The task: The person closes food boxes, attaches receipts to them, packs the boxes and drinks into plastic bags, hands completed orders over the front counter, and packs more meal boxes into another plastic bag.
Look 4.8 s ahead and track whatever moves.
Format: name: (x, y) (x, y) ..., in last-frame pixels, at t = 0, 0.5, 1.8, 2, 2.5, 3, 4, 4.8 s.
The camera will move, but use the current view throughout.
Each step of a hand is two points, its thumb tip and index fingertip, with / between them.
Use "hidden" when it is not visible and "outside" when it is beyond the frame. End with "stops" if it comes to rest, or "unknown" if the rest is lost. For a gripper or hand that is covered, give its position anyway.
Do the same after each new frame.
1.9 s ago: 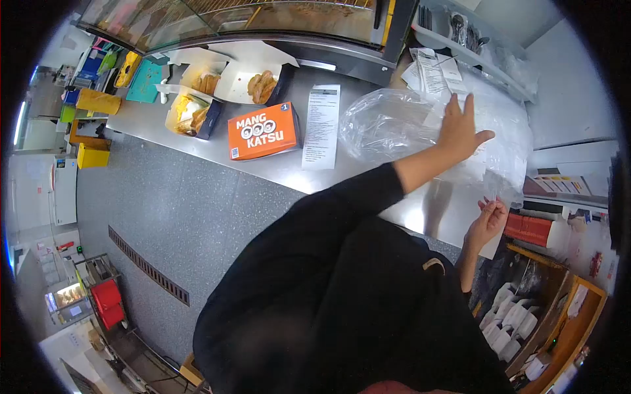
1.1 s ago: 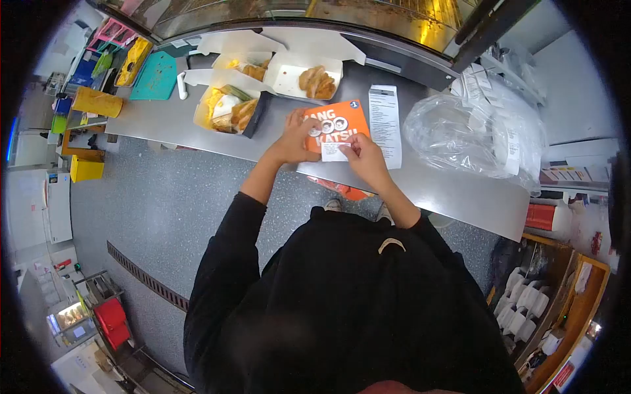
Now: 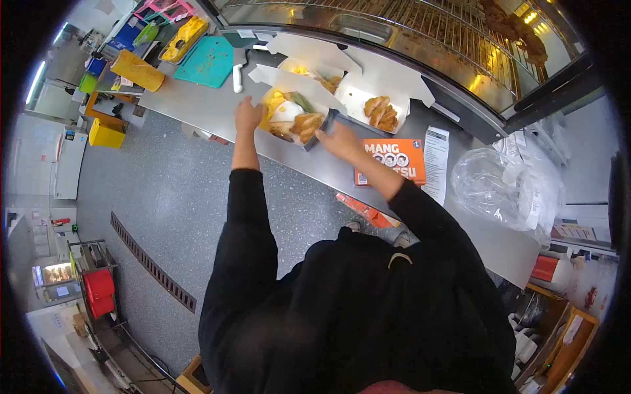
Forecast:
orange Mang Katsu meal box: (294, 116) (292, 148) (404, 162) (404, 162) (404, 163) (402, 164) (414, 163) (441, 173)
long strip of receipt labels: (534, 205) (534, 205) (534, 205) (534, 205) (534, 205) (534, 205) (534, 205) (536, 185)
left hand: (260, 101)/(256, 99) (257, 148)/(256, 149) (379, 155)/(376, 136) (379, 135)/(375, 127) (381, 172)/(378, 146) (391, 167)/(379, 135) (379, 191)/(399, 155) (546, 197)/(542, 195)
right hand: (316, 137)/(329, 128) (334, 153)/(336, 153) (437, 164)/(439, 144) (444, 145)/(440, 133) (437, 175)/(440, 148) (430, 160)/(436, 144) (493, 194)/(499, 180) (543, 210)/(546, 204)

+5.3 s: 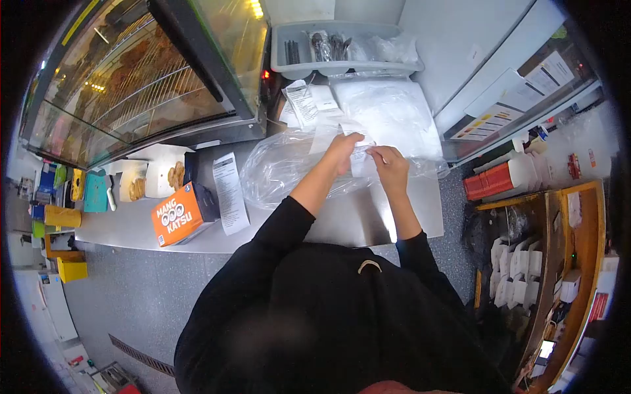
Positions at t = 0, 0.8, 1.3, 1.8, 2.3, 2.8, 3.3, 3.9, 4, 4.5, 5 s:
orange Mang Katsu meal box: (177, 216) (180, 214) (185, 212) (189, 209) (176, 214) stops
large clear plastic bag: (282, 169) (282, 169) (282, 169) (282, 169) (282, 169) (300, 162) (306, 167) (304, 172) (303, 174) (298, 174) (290, 205)
small white receipt label: (362, 163) (251, 203) (181, 235) (177, 230) stops
small clear plastic bag: hidden hidden hidden hidden hidden (392, 47) (395, 40) (400, 53) (401, 49) (399, 7) (316, 92)
left hand: (361, 135)/(365, 137) (186, 245)/(168, 210) (173, 241)/(170, 219) (175, 241)/(171, 217) (197, 229)/(191, 199) (261, 187)/(257, 177) (258, 201)/(276, 188) (272, 207)/(282, 194) (270, 208)/(280, 195) (276, 201)/(267, 187) (312, 106)/(303, 97)
right hand: (372, 153)/(373, 149) (253, 202)/(256, 199) (178, 232)/(185, 226) (181, 243)/(179, 240) (240, 148)/(238, 128) (388, 50)/(387, 41) (404, 23)/(403, 18) (402, 44)/(404, 43) (403, 38)/(405, 37) (415, 6)/(414, 8) (330, 97)/(325, 98)

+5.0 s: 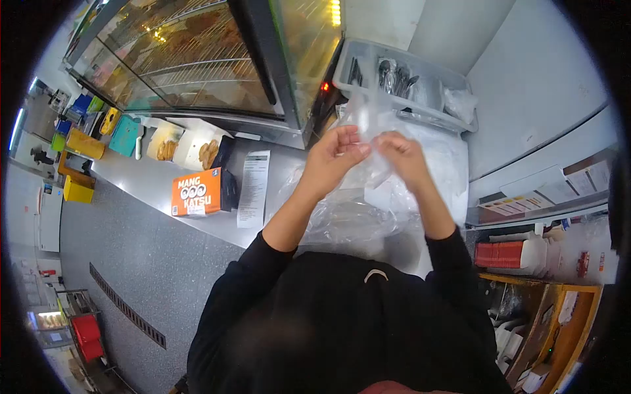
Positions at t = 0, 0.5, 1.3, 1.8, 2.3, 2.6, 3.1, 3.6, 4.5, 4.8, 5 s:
large clear plastic bag: (340, 212) (340, 212) (340, 212) (340, 212) (340, 212) (342, 209) (324, 202) (329, 206) (291, 218) (283, 226) (272, 230)
small clear plastic bag: (369, 133) (318, 180) (344, 198) (341, 192) (339, 189) (444, 100) (457, 102) (453, 100) stops
left hand: (361, 149)/(355, 134) (293, 158)/(301, 156) (317, 200)/(312, 192) (314, 189)/(308, 174) (328, 183)/(325, 174) (320, 199)/(321, 189) (326, 234)/(337, 219) (288, 224)/(283, 211) (250, 220)/(259, 202) (241, 237)/(238, 203) (236, 241)/(234, 201)
right hand: (381, 142)/(376, 140) (338, 206)/(357, 162) (371, 174)/(383, 174) (341, 213)/(341, 206) (326, 214)/(326, 196) (429, 117)/(434, 106) (446, 108)/(452, 110) (444, 102)/(444, 103) (335, 228)/(321, 220) (332, 229)/(320, 221) (309, 227)/(302, 219)

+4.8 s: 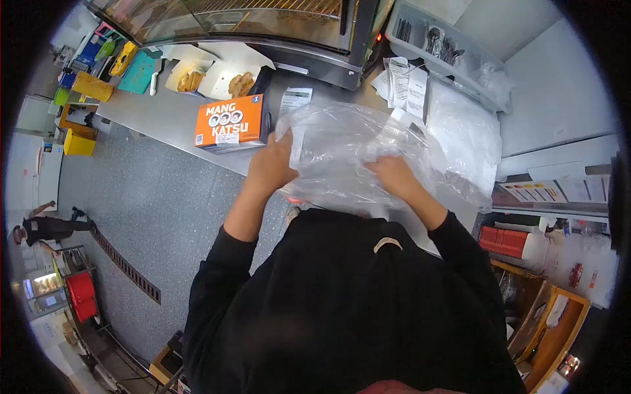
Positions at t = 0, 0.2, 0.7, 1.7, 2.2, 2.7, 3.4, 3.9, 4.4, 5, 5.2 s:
orange Mang Katsu meal box: (246, 145) (246, 145) (246, 145) (246, 145) (246, 145) (246, 145) (246, 145) (246, 145) (257, 127) (249, 120) (248, 87)
orange Mang Katsu meal box: (230, 122) (230, 122) (230, 122) (225, 123) (267, 123) (378, 153) (370, 170) (335, 159) stops
large clear plastic bag: (345, 158) (331, 161) (320, 163) (300, 188) (321, 185) (327, 143) (333, 157) (323, 163) (301, 184) (308, 174) (308, 178)
small white receipt label: hidden hidden hidden hidden (235, 140) (235, 140) (235, 140) (235, 140) (231, 143) (226, 140) (209, 126)
small white receipt label: (228, 138) (228, 138) (228, 138) (230, 141) (295, 158) (370, 181) (356, 184) hidden hidden hidden hidden
left hand: (285, 169)/(287, 130) (278, 174)/(282, 127) (286, 185)/(286, 134) (284, 172)/(292, 151) (294, 166)/(299, 139) (274, 149)/(296, 127) (275, 151)/(285, 130) (286, 172)/(299, 153) (281, 187)/(297, 163) (282, 186)/(298, 157) (286, 177)/(299, 151)
right hand: (379, 174)/(367, 164) (354, 170)/(346, 161) (341, 173)/(335, 169) (227, 144)/(200, 109) (278, 158)/(261, 88) (365, 164)/(390, 133) (355, 168)/(398, 154) (228, 152)/(231, 129) (248, 148)/(216, 118) (221, 138)/(200, 102) (209, 117)/(195, 55)

